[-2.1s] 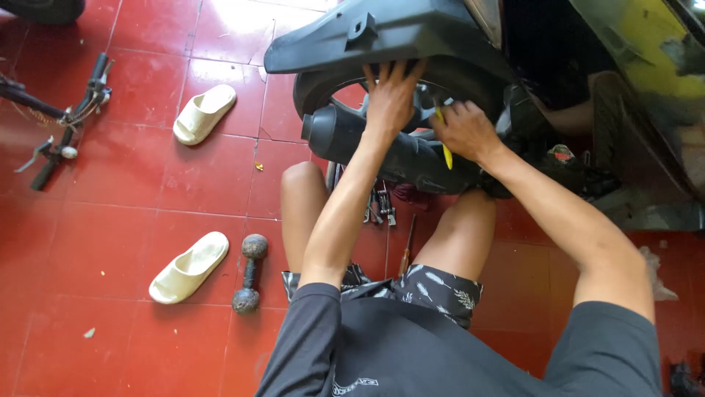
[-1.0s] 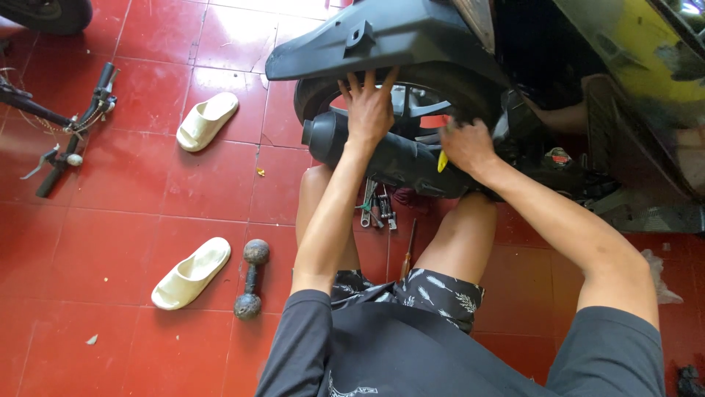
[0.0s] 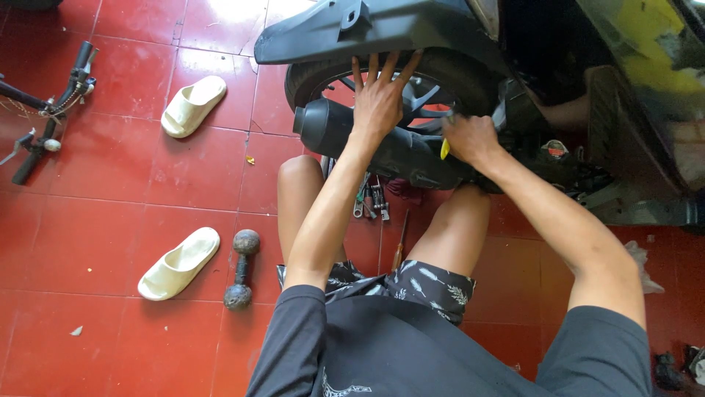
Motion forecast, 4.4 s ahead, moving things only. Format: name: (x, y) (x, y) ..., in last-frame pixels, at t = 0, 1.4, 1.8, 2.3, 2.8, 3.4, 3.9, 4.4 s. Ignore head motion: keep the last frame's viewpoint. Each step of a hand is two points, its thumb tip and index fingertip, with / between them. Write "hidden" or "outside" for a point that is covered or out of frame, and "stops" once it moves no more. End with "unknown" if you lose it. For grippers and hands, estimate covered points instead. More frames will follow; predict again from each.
yellow-handled brush: (448, 133) (430, 130) (441, 131) (472, 129) (465, 121) (456, 134) (444, 95) (476, 138)
left hand: (389, 94)/(418, 51) (389, 91)/(406, 48) (381, 94)/(391, 53) (393, 95)/(410, 54) (391, 96)/(412, 53) (400, 92)/(420, 48) (376, 92)/(384, 51) (374, 95)/(391, 52)
right hand: (452, 131)/(453, 119) (436, 117)/(442, 114) (442, 126)/(444, 116) (465, 128)/(458, 120) (458, 112)/(459, 99) (450, 114)/(449, 102) (436, 87)/(435, 75) (472, 128)/(470, 125)

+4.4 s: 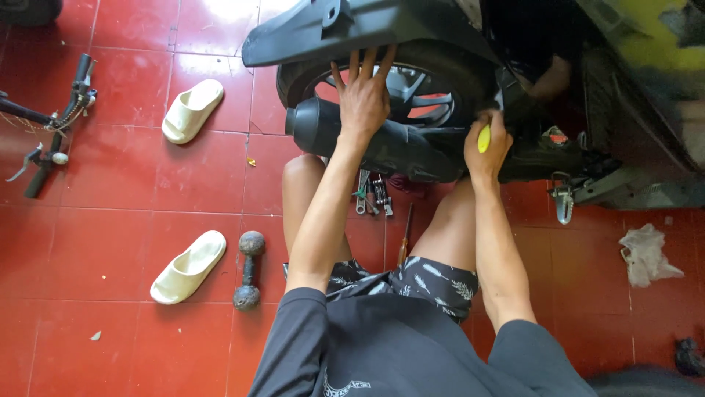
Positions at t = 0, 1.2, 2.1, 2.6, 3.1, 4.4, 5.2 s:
yellow-handled brush: (486, 130) (456, 97) (460, 102) (478, 141) (447, 134) (440, 121) (430, 112)
left hand: (376, 89)/(391, 44) (380, 85)/(390, 38) (376, 88)/(388, 41) (393, 88)/(405, 39) (367, 100)/(371, 47) (418, 94)/(439, 46) (372, 92)/(387, 46)
right hand: (481, 120)/(479, 117) (447, 83)/(447, 71) (445, 97)/(439, 90) (472, 127)/(468, 127) (436, 133)/(440, 117) (448, 118)/(450, 101) (427, 107)/(438, 80)

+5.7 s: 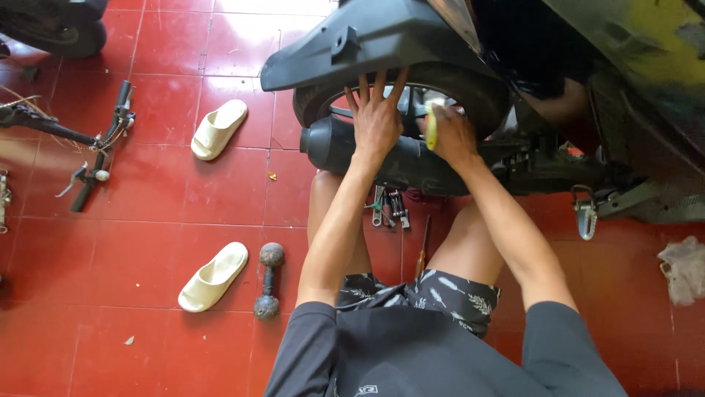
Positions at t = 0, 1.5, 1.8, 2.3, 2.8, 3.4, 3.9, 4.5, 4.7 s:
yellow-handled brush: (432, 124) (419, 131) (433, 132) (422, 128) (419, 115) (408, 121) stops
left hand: (389, 113)/(404, 66) (380, 102)/(392, 65) (367, 101)/(366, 78) (378, 105)/(388, 66) (391, 111)/(417, 65) (360, 104)/(367, 69) (377, 108)/(388, 66) (379, 100)/(393, 72) (386, 103)/(400, 70)
right hand: (422, 123)/(434, 105) (412, 132)/(415, 118) (424, 128)/(430, 129) (414, 132)/(420, 127) (407, 117)/(408, 106) (401, 127)/(401, 116) (405, 128)/(408, 123) (407, 130)/(416, 128) (404, 128)/(411, 126)

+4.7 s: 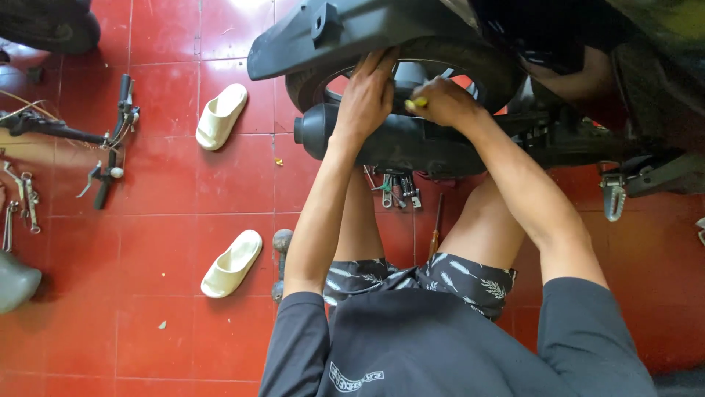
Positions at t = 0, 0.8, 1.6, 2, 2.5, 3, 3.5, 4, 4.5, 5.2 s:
yellow-handled brush: (415, 104) (413, 95) (419, 100) (417, 114) (412, 112) (432, 103) (431, 94) (433, 93) (435, 87) (431, 103)
left hand: (385, 85)/(398, 48) (379, 79)/(370, 46) (375, 80)/(365, 43) stops
right hand: (411, 109)/(418, 106) (401, 99)/(402, 95) (413, 105)/(420, 101) (410, 111)/(424, 110) (407, 108)/(418, 103) (426, 105)/(439, 104) (425, 96)/(421, 78) (424, 101)/(420, 82) (426, 83)/(420, 69) (426, 101)/(415, 92)

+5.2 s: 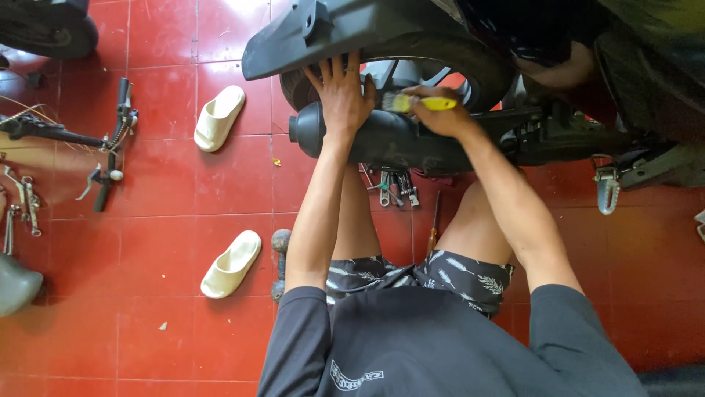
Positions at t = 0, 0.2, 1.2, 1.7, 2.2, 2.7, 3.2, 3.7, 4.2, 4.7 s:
yellow-handled brush: (422, 104) (418, 102) (431, 89) (417, 100) (428, 92) (436, 94) (443, 94) (432, 98) (425, 103) (406, 121)
right hand: (416, 101)/(405, 93) (415, 95)/(408, 80) (418, 86)/(411, 73) (411, 100)/(402, 92) (421, 92)/(420, 80) (430, 95)/(428, 85) (436, 98)/(432, 91) (427, 105)/(426, 91) (419, 104)/(419, 93) (407, 105)/(402, 99)

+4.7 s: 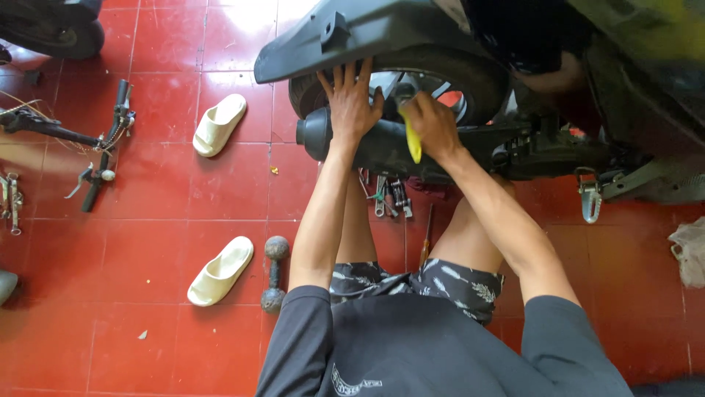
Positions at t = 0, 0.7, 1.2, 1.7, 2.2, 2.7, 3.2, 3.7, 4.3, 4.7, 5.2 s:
yellow-handled brush: (410, 127) (431, 120) (434, 119) (398, 116) (499, 151) (454, 196) (462, 191) (459, 145) (426, 97) (433, 98) (390, 108)
left hand: (376, 92)/(367, 53) (378, 94)/(369, 56) (379, 91)/(363, 56) (377, 92)/(380, 50) (348, 89)/(339, 54) (364, 86)/(368, 47) (370, 91)/(373, 51) (353, 87)/(342, 54) (362, 85)/(347, 56) (363, 86)/(351, 51) (379, 91)/(374, 53)
right hand: (412, 111)/(407, 106) (432, 96)/(435, 101) (432, 95)/(436, 96) (402, 93)/(401, 89) (491, 139)/(500, 129) (439, 185)/(450, 183) (442, 180)/(442, 176) (442, 142)/(451, 124) (414, 95)/(417, 87) (419, 95)/(419, 92) (397, 104)/(388, 90)

